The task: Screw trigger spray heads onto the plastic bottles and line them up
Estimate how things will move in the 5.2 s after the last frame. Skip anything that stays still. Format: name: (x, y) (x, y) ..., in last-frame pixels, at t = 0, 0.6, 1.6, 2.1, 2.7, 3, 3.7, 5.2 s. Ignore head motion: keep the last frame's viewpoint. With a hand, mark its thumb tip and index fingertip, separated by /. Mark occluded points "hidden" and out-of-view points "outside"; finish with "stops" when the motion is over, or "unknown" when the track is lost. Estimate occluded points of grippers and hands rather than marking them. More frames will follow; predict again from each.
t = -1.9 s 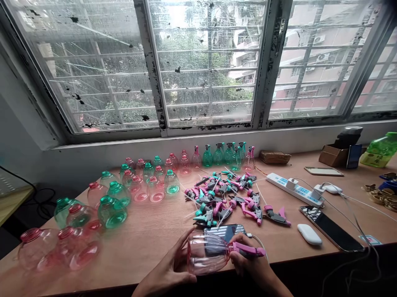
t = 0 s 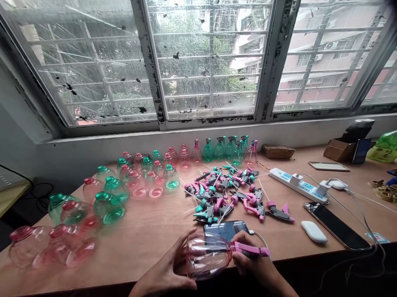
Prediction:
left hand: (191, 292)/(197, 231) (192, 278)/(193, 224) (185, 292)/(192, 231) (186, 286)/(192, 228) (183, 281)/(196, 232) (187, 286)/(196, 233) (187, 290)/(195, 230) outside/(199, 238)
right hand: (229, 253)/(232, 249) (228, 256)/(231, 252) (228, 256)/(232, 251) (227, 256)/(231, 250) (228, 258)/(232, 248) (231, 257)/(233, 249) (228, 258)/(232, 251) (231, 263)/(232, 251)

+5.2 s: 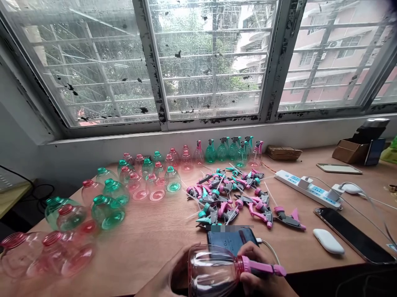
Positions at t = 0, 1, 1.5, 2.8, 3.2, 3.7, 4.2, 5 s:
left hand: outside/(202, 248) outside/(201, 241) outside/(197, 238) outside/(199, 238) outside/(200, 239) outside/(199, 243) stops
right hand: (239, 278)/(239, 263) (237, 271)/(239, 260) (236, 269)/(239, 260) (236, 269)/(239, 260) (236, 270)/(238, 261) (236, 272)/(239, 261) (240, 276)/(240, 267) (240, 271)/(238, 267)

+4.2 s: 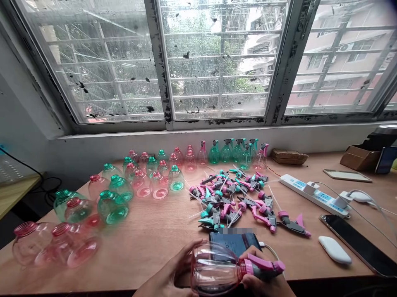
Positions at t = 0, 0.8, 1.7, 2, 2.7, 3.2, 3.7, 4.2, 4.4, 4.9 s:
clear pink plastic bottle: (215, 269) (215, 267) (215, 267) (212, 268) (210, 272) (203, 272) (204, 271) (230, 154) (228, 156) (226, 156)
pink and grey trigger spray head: (263, 267) (261, 264) (262, 265) (261, 273) (260, 279) (249, 291) (257, 281) (240, 143) (235, 146) (232, 145)
left hand: outside/(204, 242) outside/(203, 242) outside/(201, 238) outside/(202, 239) outside/(206, 246) outside/(199, 242) outside/(195, 244) (184, 268)/(188, 227) (185, 269)/(190, 230) unknown
right hand: (242, 277)/(242, 268) (242, 272)/(240, 269) (242, 266)/(242, 275) (239, 275)/(239, 269) (238, 284)/(236, 275) outside/(224, 277) (237, 276)/(236, 276) (237, 146)/(240, 146) (235, 150)/(237, 147) (234, 151)/(237, 148)

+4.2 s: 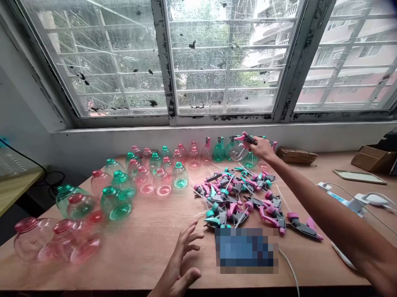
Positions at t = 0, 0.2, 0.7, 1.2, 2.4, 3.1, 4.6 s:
pink and grey trigger spray head: (249, 139) (243, 143) (238, 142) stops
clear green plastic bottle: (180, 177) (180, 177) (180, 177) (180, 177) (183, 234) (189, 230) (205, 262)
teal and grey trigger spray head: (216, 221) (216, 221) (216, 221) (216, 221) (215, 218) (273, 220) (305, 263)

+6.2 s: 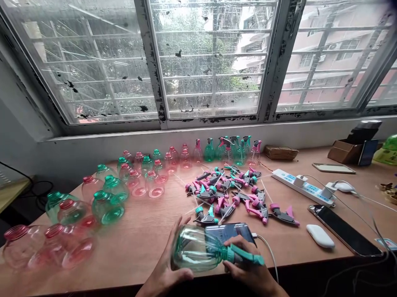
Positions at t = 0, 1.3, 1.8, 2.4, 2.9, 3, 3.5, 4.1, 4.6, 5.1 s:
clear green plastic bottle: (197, 248) (203, 258) (198, 261) (196, 231) (195, 228) (195, 228) (196, 225) (198, 224) (198, 226) (210, 219)
teal and grey trigger spray head: (243, 256) (252, 251) (247, 272) (245, 239) (238, 238) (239, 238) (237, 237) (236, 234) (239, 238) (254, 220)
right hand: (222, 263)/(224, 250) (230, 262)/(229, 253) (226, 281)/(226, 263) (219, 242)/(222, 236) (218, 240)/(219, 233) (218, 239)/(219, 233) (217, 240)/(220, 237) (216, 237)/(220, 233) (217, 239)/(222, 237) (232, 222)/(233, 221)

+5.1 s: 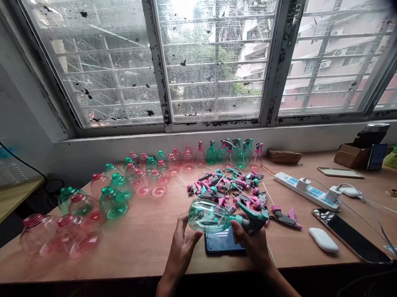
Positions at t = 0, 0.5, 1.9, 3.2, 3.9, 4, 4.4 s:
clear green plastic bottle: (209, 217) (209, 219) (212, 185) (199, 195) (196, 197) stops
teal and grey trigger spray head: (252, 219) (251, 230) (270, 187) (253, 195) (253, 202) stops
left hand: (201, 228)/(197, 215) (204, 229)/(201, 215) (197, 211)/(191, 191) (189, 213)/(177, 175) (190, 216)/(179, 176) (189, 215)/(174, 176) (191, 217)/(174, 175)
right hand: (230, 220)/(232, 220) (229, 228)/(233, 225) (238, 190)/(243, 189) (227, 200)/(228, 196) (221, 206)/(227, 201) stops

